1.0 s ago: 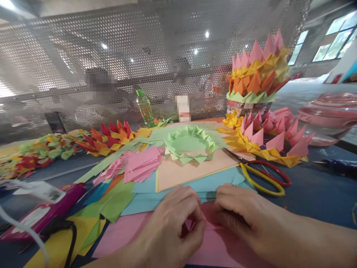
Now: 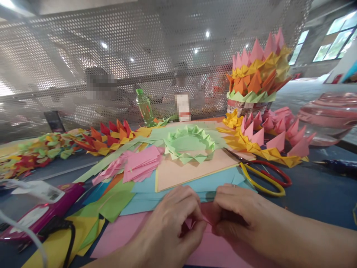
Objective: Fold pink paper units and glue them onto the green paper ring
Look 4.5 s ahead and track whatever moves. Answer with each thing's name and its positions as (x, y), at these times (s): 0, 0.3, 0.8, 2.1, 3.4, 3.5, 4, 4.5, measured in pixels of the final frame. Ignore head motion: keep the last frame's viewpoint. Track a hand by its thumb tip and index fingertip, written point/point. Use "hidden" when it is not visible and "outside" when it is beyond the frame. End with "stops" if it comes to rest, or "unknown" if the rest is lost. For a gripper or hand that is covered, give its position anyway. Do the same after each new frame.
small pink folded paper unit: (205, 213) (202, 214) (197, 213) (194, 218) (195, 214) (196, 214) (198, 212) (194, 215)
left hand: (194, 221)/(197, 228) (194, 219)/(200, 221) (187, 220)/(195, 210) (199, 249)/(190, 247) (187, 228)/(183, 236) (186, 226)/(185, 229) (180, 225)/(202, 225) (190, 251)/(200, 259)
right hand: (218, 223)/(223, 228) (215, 224)/(218, 229) (218, 227)/(219, 230) (214, 226)/(219, 234) (219, 224)/(219, 232) (219, 223)/(220, 231) (215, 223)/(211, 234) (216, 225)/(208, 237)

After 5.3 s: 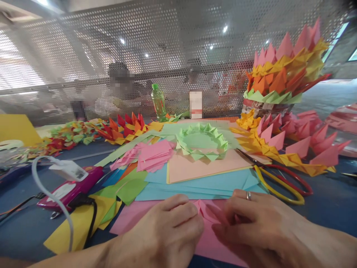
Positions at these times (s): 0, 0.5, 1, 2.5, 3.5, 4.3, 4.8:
small pink folded paper unit: (205, 211) (203, 214) (205, 214) (235, 172) (218, 207) (226, 217) (227, 217)
left hand: (197, 228)/(197, 249) (189, 233)/(182, 256) (201, 213)/(195, 209) (242, 183)/(227, 193) (212, 211)/(207, 191) (218, 223)/(221, 225) (228, 230)/(224, 226)
right hand: (235, 235)/(221, 242) (235, 233)/(226, 247) (240, 234)/(228, 252) (247, 177)/(238, 164) (234, 222)/(230, 224) (236, 221)/(246, 233) (236, 221)/(244, 231)

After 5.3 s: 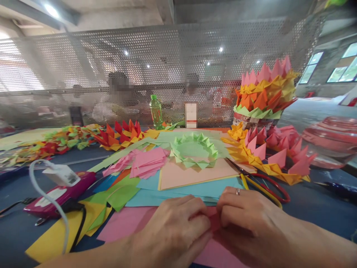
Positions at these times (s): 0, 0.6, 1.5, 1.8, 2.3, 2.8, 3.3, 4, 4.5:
left hand: (211, 228)/(211, 234) (205, 219)/(207, 230) (203, 217)/(205, 226) (204, 214)/(205, 224) (198, 216)/(208, 215) (204, 241)/(222, 232) (202, 235)/(209, 243) (204, 235)/(212, 238) (204, 226)/(214, 217)
right hand: (220, 226)/(227, 237) (222, 221)/(224, 230) (224, 219)/(225, 221) (225, 218)/(226, 222) (228, 219)/(225, 222) (224, 218)/(229, 222) (228, 217)/(230, 221) (215, 220)/(221, 220) (235, 218)/(217, 224)

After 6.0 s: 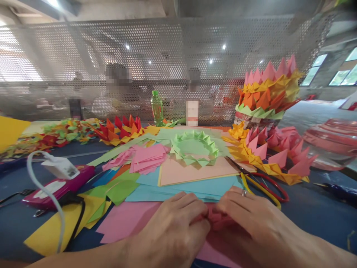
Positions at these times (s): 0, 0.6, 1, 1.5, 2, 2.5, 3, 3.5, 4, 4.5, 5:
left hand: (204, 231)/(205, 243) (205, 223)/(206, 240) (204, 226)/(208, 240) (203, 225)/(204, 233) (207, 227)/(207, 240) (207, 228)/(203, 239) (223, 244)/(213, 229) (223, 243)/(209, 243) (219, 240)/(207, 240) (220, 244)/(208, 242) (212, 226)/(200, 243)
right hand: (221, 219)/(223, 227) (217, 230)/(223, 245) (223, 225)/(219, 230) (225, 223)/(229, 230) (223, 220)/(231, 230) (223, 220)/(229, 229) (224, 222)/(231, 230) (223, 220)/(224, 220) (223, 211)/(219, 211) (227, 218)/(218, 214) (222, 214)/(224, 216)

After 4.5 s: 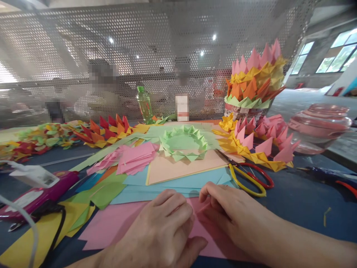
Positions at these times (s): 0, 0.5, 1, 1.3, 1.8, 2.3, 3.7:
small pink folded paper unit: (199, 209) (196, 211) (205, 205) (201, 161) (182, 143) (185, 151) (185, 153)
left hand: (205, 237)/(195, 235) (197, 220)/(186, 238) (193, 207)/(194, 213) (207, 173)/(189, 183) (188, 156)/(184, 162) (190, 160)/(187, 170) (190, 160)/(184, 165)
right hand: (215, 210)/(206, 207) (210, 207)/(212, 208) (206, 192)/(204, 196) (216, 159)/(210, 173) (180, 148)/(182, 153) (193, 153)/(184, 149) (183, 167)/(188, 173)

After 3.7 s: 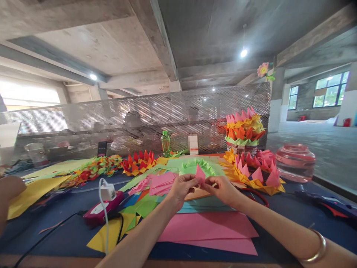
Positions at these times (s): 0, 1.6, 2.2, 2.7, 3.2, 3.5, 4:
small pink folded paper unit: (200, 176) (198, 179) (198, 178) (198, 178) (198, 180) (198, 181) (198, 184)
left hand: (204, 179)/(200, 184) (198, 175)/(198, 179) (202, 175)/(201, 180) (201, 176)/(199, 180) unknown
right hand: (200, 185)/(203, 192) (210, 170)/(205, 168) (210, 186)/(209, 172) (210, 181)/(210, 170) (205, 176)/(204, 174) (207, 173)/(204, 174) (208, 174)/(205, 173)

